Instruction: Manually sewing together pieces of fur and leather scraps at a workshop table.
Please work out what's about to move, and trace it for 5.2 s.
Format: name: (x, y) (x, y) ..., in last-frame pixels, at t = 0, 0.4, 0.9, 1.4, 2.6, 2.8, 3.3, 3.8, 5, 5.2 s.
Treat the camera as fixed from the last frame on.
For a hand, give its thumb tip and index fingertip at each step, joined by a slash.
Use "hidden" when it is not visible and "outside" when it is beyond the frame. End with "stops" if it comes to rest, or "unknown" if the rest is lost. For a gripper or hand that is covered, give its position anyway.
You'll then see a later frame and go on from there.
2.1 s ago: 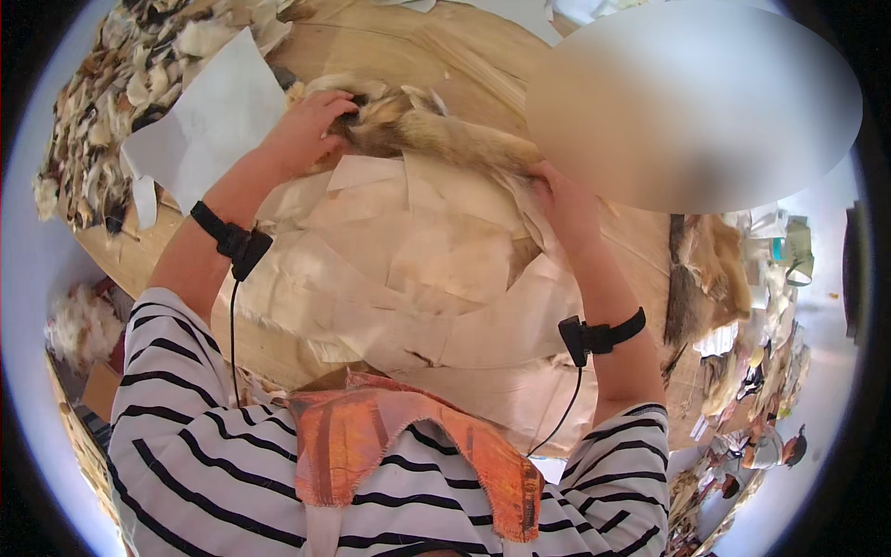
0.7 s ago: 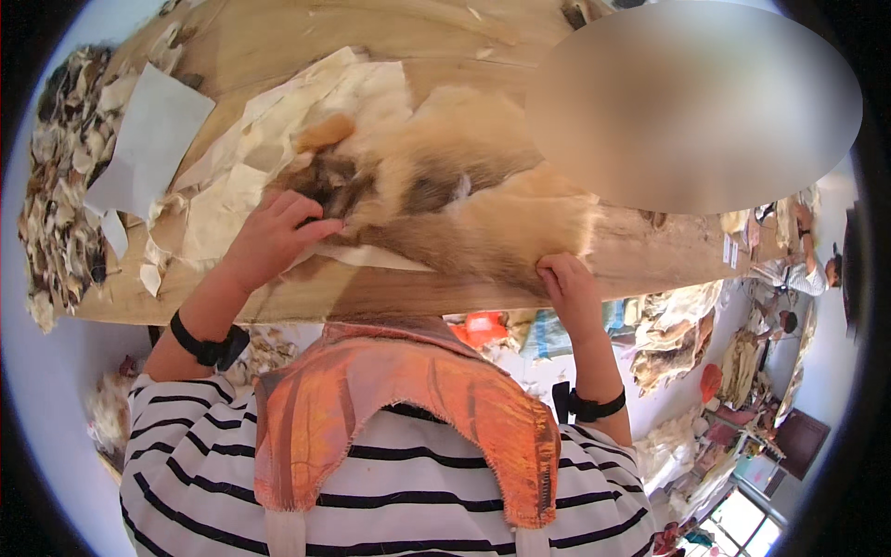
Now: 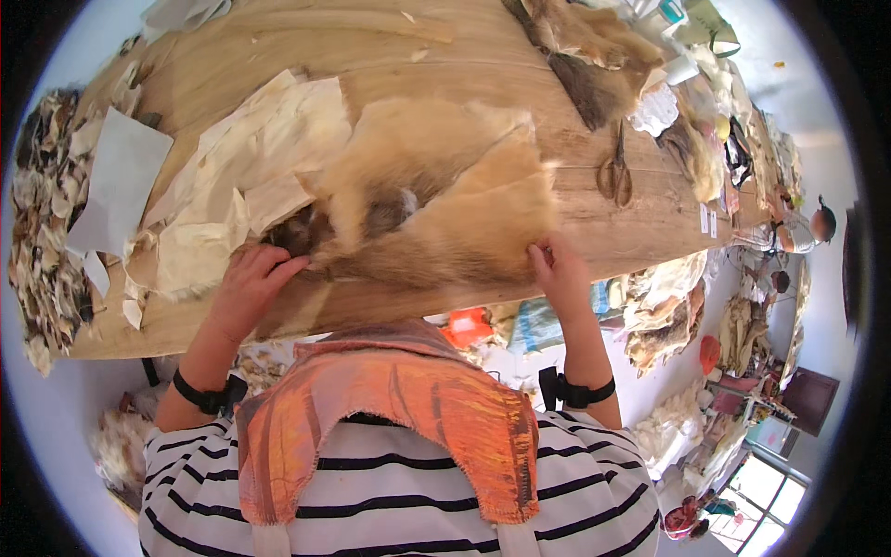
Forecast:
tan fur pelt with dark stripe and cream tabs: (425, 198) (434, 195) (426, 196) (405, 130) (462, 74) (445, 72) stops
patchwork fur pelt with grizzled dark edge: (244, 167) (244, 167) (244, 167) (244, 167) (244, 167) (244, 167) (227, 210) (155, 207) (184, 195) (176, 193)
left hand: (280, 279)/(304, 260) (279, 282)/(299, 256) (267, 266)/(278, 234) (241, 120)/(249, 110) (256, 28)/(257, 2) (187, 186)/(180, 155) (168, 273)/(160, 265) (99, 230)/(96, 222) (154, 224)/(150, 196) (143, 214)/(143, 198)
right hand: (533, 249)/(542, 248) (535, 252)/(544, 251) (524, 283)/(513, 257) (588, 105)/(583, 98) (580, 2)/outside (466, 109)/(451, 95) (370, 182)/(354, 167) (287, 50)/(274, 62) (292, 188)/(266, 173) (286, 161)/(263, 148)

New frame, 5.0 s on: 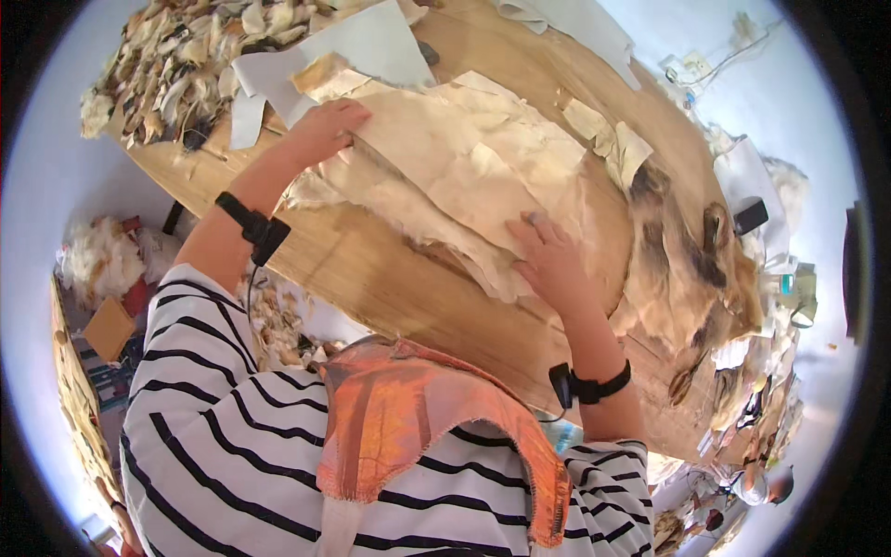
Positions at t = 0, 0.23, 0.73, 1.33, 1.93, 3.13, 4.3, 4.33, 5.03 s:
patchwork fur pelt with grizzled dark edge: (452, 174) (449, 163) (496, 191) (469, 208) (529, 140) (470, 239) (527, 136) (526, 168) (449, 211)
left hand: (350, 140)/(369, 114) (347, 122)/(360, 109) (341, 114)/(343, 115) (354, 157)/(352, 130) (291, 116)/(302, 91) (315, 232)/(324, 214) (278, 73)/(287, 53) (269, 84)/(278, 67) (304, 217)/(301, 233)
right hand: (528, 252)/(522, 224) (541, 229)/(533, 203) (716, 163)/(712, 149) (574, 170)/(587, 156) (650, 200)/(652, 184) (551, 324)/(557, 311) (689, 255)/(699, 229) (676, 276)/(688, 250) (711, 325)/(716, 332)

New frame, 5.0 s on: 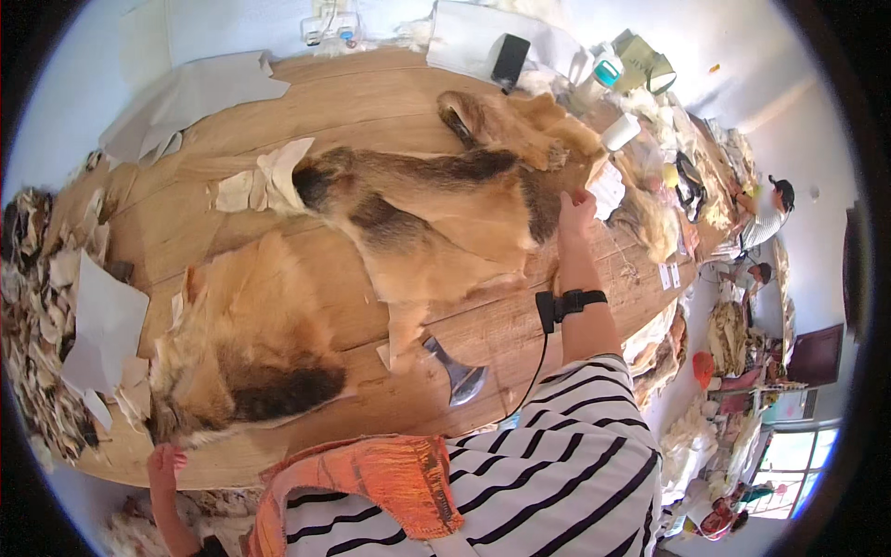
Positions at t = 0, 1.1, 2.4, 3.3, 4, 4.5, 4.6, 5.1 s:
patchwork fur pelt with grizzled dark edge: (248, 341) (150, 397) (65, 422) (300, 345) (283, 357) (283, 357) (283, 357) (296, 366)
golden-brown fur pelt with smooth beige backing: (536, 146) (303, 95) (289, 403) (297, 437) (292, 428) (307, 449) (295, 403) (283, 349)
left hand: (168, 443)/(178, 451) (87, 446)/(89, 416) unknown
right hand: (559, 190)/(573, 189) outside (407, 497)/(403, 491) (413, 358)/(416, 322) (417, 443)/(420, 429) (439, 401)/(421, 397) (441, 348)/(409, 342) (411, 336)/(431, 297)

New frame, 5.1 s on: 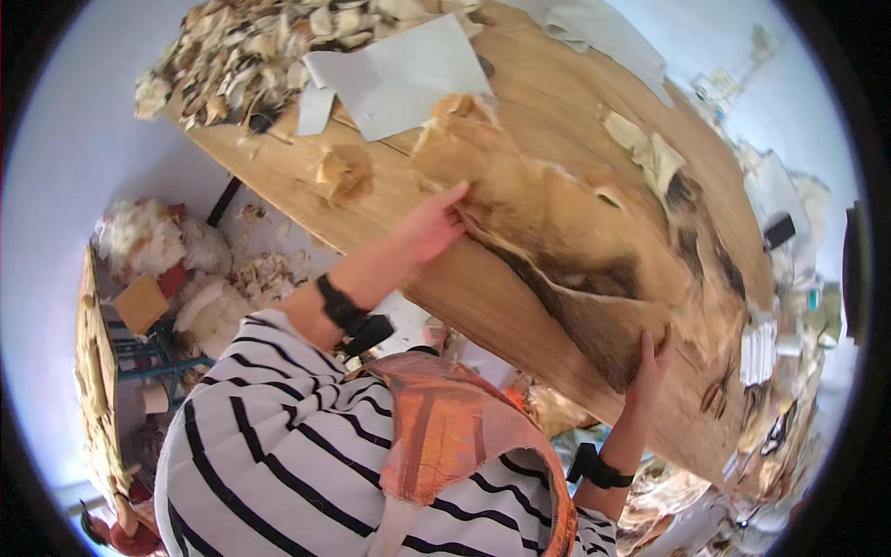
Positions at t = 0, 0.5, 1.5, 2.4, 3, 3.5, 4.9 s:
patchwork fur pelt with grizzled dark edge: (571, 272) (617, 170) (558, 170) hidden hidden hidden hidden
golden-brown fur pelt with smooth beige backing: (564, 251) (616, 177) (523, 231) stops
reddish fur pelt with blackish band: (759, 417) (759, 417) (759, 417) (759, 417) (750, 399) (814, 401) (512, 249)
left hand: (462, 186)/(474, 187) (464, 36)/(476, 35) (444, 161)/(442, 151) (484, 174)/(500, 148) (575, 242)/(594, 214) (530, 221)/(551, 187) (385, 115)/(384, 95)
right hand: (649, 331)/(668, 321) (731, 277)/(710, 259) (639, 235)/(643, 232) (723, 340)/(733, 340) (749, 420)/(745, 414) (813, 378)/(815, 368) (643, 243)/(650, 237)

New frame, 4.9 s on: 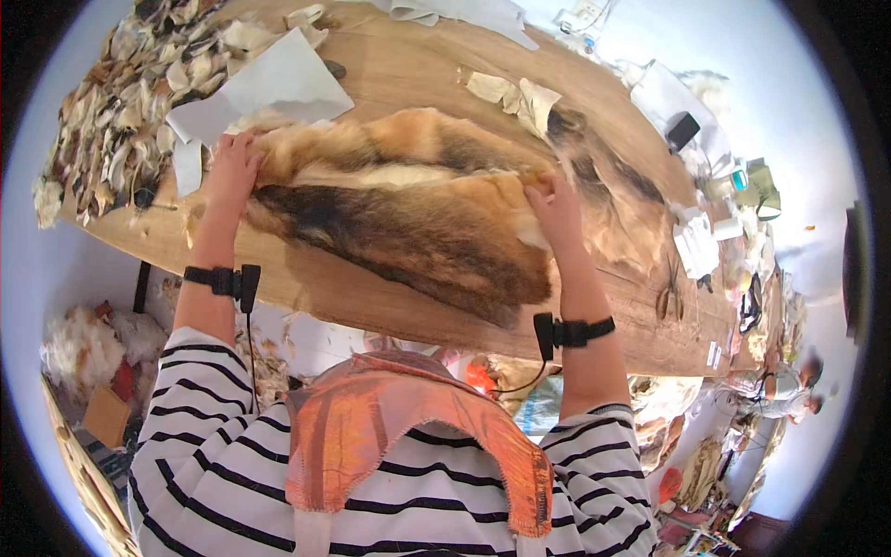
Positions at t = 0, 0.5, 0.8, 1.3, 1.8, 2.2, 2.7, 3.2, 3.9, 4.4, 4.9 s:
tan fur pelt with dark stripe and cream tabs: (613, 195) (613, 195) (613, 195) (581, 196) (587, 198) (590, 192) (560, 132) (414, 205) (406, 149) stops
reddish fur pelt with blackish band: (411, 237) (385, 277) (382, 266) (390, 294) (390, 294) (390, 294) (390, 294) (390, 294) (367, 294) (372, 235) (391, 241)
left hand: (251, 151)/(246, 132) (186, 231)/(183, 221) (204, 187)/(195, 165) (502, 155)/(508, 125) (526, 125)/(529, 98) (528, 126)/(526, 106) (321, 47)/(333, 12) (250, 216)/(264, 188) (227, 288)/(234, 279) (189, 188)/(208, 169) (248, 200)/(247, 184)
right hand: (538, 186)/(543, 179) (559, 332)/(556, 324) (642, 262)/(647, 259) (647, 214)/(655, 205) (636, 195)/(644, 183) (642, 194)/(647, 182) (667, 229)/(667, 204) (514, 291)/(497, 272) (459, 352)/(474, 335) (579, 266)/(562, 243) (528, 198)/(539, 174)

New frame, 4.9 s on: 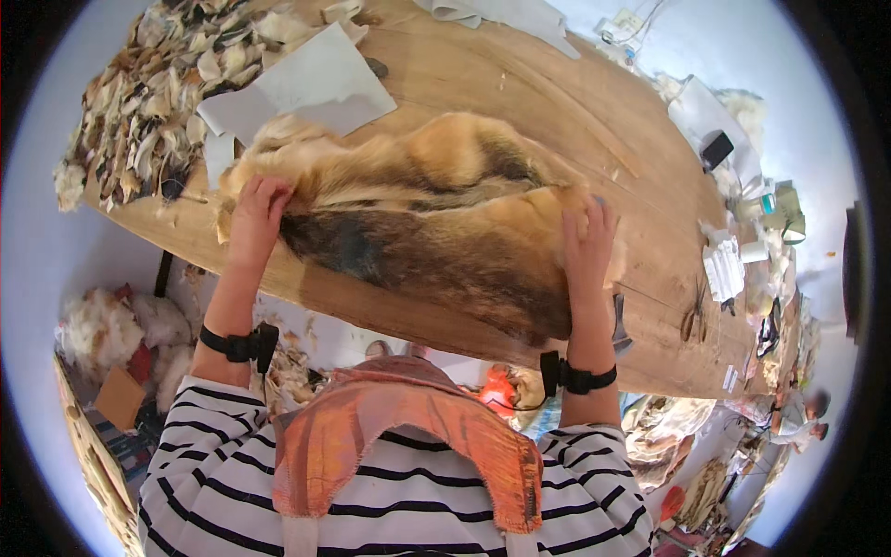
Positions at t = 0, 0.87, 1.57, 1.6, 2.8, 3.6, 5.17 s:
tan fur pelt with dark stripe and cream tabs: (452, 156) (446, 180) (393, 167) (360, 172) (119, 261) hidden hidden
reddish fur pelt with blackish band: (432, 251) (429, 265) (449, 193) (432, 188) (223, 289) (200, 261) (200, 261)
left hand: (284, 199)/(283, 182) (273, 226)/(282, 219) (229, 224)/(242, 206) (210, 237)/(221, 217) (136, 344)/(140, 335) (148, 334)/(155, 336) (103, 238)/(107, 233)
right hand: (570, 215)/(583, 192) (579, 252)/(578, 252) (526, 274)/(536, 244) (508, 270)/(518, 237) (164, 225)/(163, 220) (101, 215)/(96, 219) (225, 228)/(224, 207)

